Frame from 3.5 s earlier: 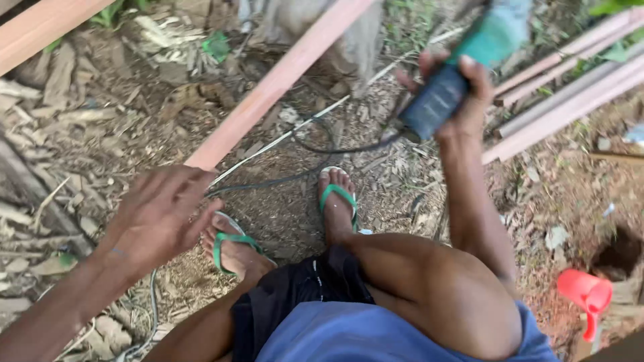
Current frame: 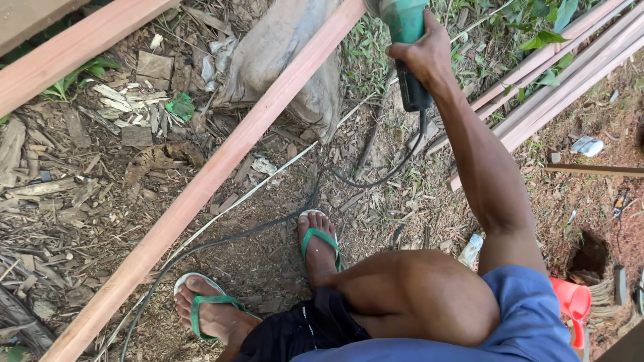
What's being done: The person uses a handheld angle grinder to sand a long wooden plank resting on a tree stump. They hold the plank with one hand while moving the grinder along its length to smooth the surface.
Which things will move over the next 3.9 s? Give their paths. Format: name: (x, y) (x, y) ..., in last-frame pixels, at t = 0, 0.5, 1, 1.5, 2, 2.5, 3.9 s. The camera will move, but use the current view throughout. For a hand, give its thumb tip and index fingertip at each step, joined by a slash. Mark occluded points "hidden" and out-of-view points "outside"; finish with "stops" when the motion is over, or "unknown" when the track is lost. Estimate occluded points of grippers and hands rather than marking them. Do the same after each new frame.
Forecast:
green angle grinder: (406, 30) (391, 43) (382, 55) (341, 99) (300, 149) (329, 123) (302, 160)
right hand: (386, 52)/(406, 27) (376, 69)/(388, 30) (370, 83)/(380, 45) (337, 129)/(341, 91) (308, 179)/(304, 131) (326, 150)/(330, 113) (310, 189)/(305, 138)

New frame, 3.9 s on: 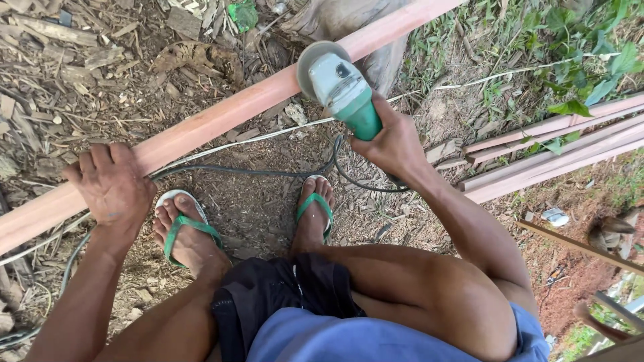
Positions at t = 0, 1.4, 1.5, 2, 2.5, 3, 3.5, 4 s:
green angle grinder: (359, 113) (450, 71) (412, 86) (407, 78) (495, 37) (426, 82) (377, 97) (360, 106)
long pinkish wooden plank: (221, 119) (243, 108) (240, 107) (247, 104) (249, 105) (235, 89) (232, 120) (242, 122)
left hand: (126, 178)/(120, 160) (110, 157)/(118, 162) (124, 177)/(119, 161) (127, 178)/(117, 154) (126, 179)/(115, 160) (234, 129)/(215, 69) (206, 149)/(194, 126) (217, 147)/(209, 125)
right hand: (355, 144)/(370, 93) (427, 101)/(453, 69) (395, 119)/(413, 86) (394, 111)/(412, 71) (469, 56)/(492, 42) (403, 109)/(424, 82) (359, 126)/(385, 82) (348, 136)/(368, 91)

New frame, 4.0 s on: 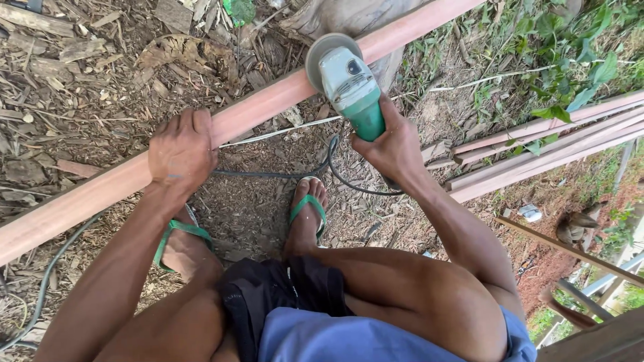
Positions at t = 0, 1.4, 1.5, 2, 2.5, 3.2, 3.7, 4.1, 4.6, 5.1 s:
green angle grinder: (363, 111) (451, 75) (411, 98) (389, 105) (454, 67) (512, 49) (366, 109) (400, 87) (450, 57) (516, 37)
long pinkish wooden plank: (236, 121) (235, 117) (235, 117) (242, 113) (246, 108) (249, 109) (242, 113) stops
left hand: (209, 146)/(201, 123) (205, 144)/(195, 127) (196, 132)/(195, 127) (201, 137)/(194, 128) (196, 139)/(191, 129) (204, 141)/(193, 128) (200, 141)/(196, 121) (193, 124)/(195, 126) (201, 134)/(193, 121) (193, 130)/(189, 131)
right hand: (351, 141)/(372, 95) (427, 102)/(452, 80) (390, 124)/(413, 94) (378, 133)/(399, 95) (429, 91)/(454, 73) (483, 68)/(509, 55) (352, 138)/(371, 99) (385, 114)/(404, 83) (426, 79)/(456, 53) (491, 41)/(520, 26)

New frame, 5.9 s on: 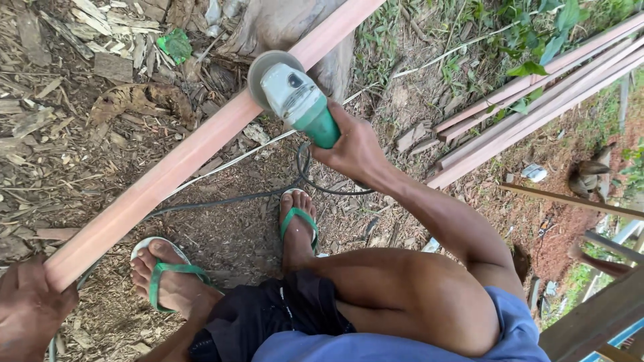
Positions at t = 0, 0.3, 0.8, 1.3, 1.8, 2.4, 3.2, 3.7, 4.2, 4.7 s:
green angle grinder: (312, 119) (356, 94) (425, 39) (457, 64) (407, 78) (380, 94) (330, 122) (360, 99) (396, 72) (441, 37)
long pinkish wooden plank: (196, 151) (201, 147) (204, 145) (213, 134) (180, 140) (193, 156) (204, 154) (211, 147) (209, 148) (205, 150)
left hand: (61, 278)/(40, 259) (72, 274)/(49, 260) (68, 277)/(50, 256) (95, 257)/(84, 257) (169, 180)/(149, 153) (114, 217)/(110, 216) (128, 207)/(122, 208) (123, 215)/(116, 207) (121, 214)/(115, 206) (119, 209)/(115, 209)
right hand: (316, 152)/(320, 111) (347, 125)/(362, 82) (402, 65)/(424, 43) (433, 83)/(453, 67) (379, 102)/(406, 82) (359, 120)/(382, 93) (327, 150)/(337, 111) (347, 124)/(364, 91) (377, 96)/(398, 73) (418, 57)/(441, 36)

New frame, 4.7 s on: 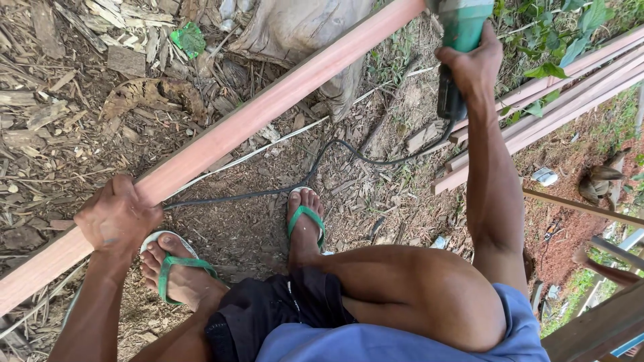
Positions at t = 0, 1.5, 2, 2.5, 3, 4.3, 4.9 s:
green angle grinder: (462, 32) (389, 93) (443, 60) (486, 55) (447, 75) (368, 91) (426, 60)
long pinkish wooden plank: (216, 141) (213, 143) (221, 140) (214, 138) (233, 97) (198, 128) (210, 121)
left hand: (131, 197)/(127, 197) (137, 190)/(128, 194) (129, 198)/(127, 198) (140, 194)/(129, 190) (248, 112)/(224, 82) (110, 212)/(55, 201) (105, 211)/(55, 206)
right hand: (437, 53)/(462, 31) (374, 120)/(393, 90) (421, 81)/(443, 62) (462, 69)/(482, 53) (418, 93)/(443, 72) (355, 120)/(371, 85) (404, 82)/(425, 62)

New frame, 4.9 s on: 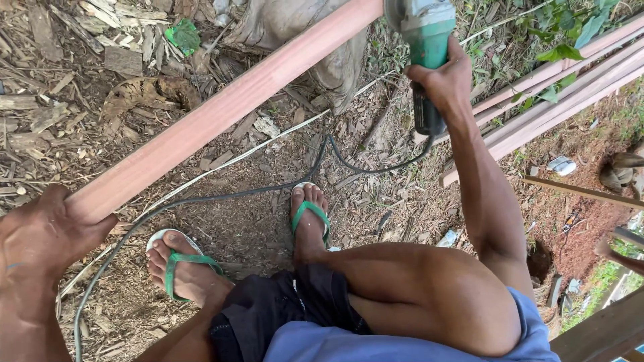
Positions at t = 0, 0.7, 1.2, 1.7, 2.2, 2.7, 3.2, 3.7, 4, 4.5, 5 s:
green angle grinder: (428, 48) (357, 89) (364, 79) (431, 29) (472, 15) (415, 52) (461, 17) (483, 51) (485, 61) (463, 57) (354, 120)
long pinkish wooden plank: (211, 121) (195, 125) (203, 125) (207, 121) (210, 115) (207, 116) (211, 114) (249, 83) (277, 62) (317, 36) (263, 101)
left hand: (111, 213)/(64, 210) (103, 208)/(55, 199) (107, 206)/(65, 206) (108, 214)/(67, 205) (107, 215)/(64, 200) (101, 213)/(62, 187) (102, 213)/(68, 192) (114, 216)/(86, 195) (176, 181)/(131, 177) (284, 115)/(250, 90) (154, 239)/(134, 237)
right hand: (406, 72)/(427, 50) (348, 122)/(361, 81) (354, 111)/(370, 66) (408, 52)/(430, 29) (455, 18)/outside (398, 80)/(417, 43) (436, 38)/(462, 4) (462, 63)/(479, 49) (463, 71)/(478, 57) (417, 81)/(448, 64) (340, 150)/(354, 111)

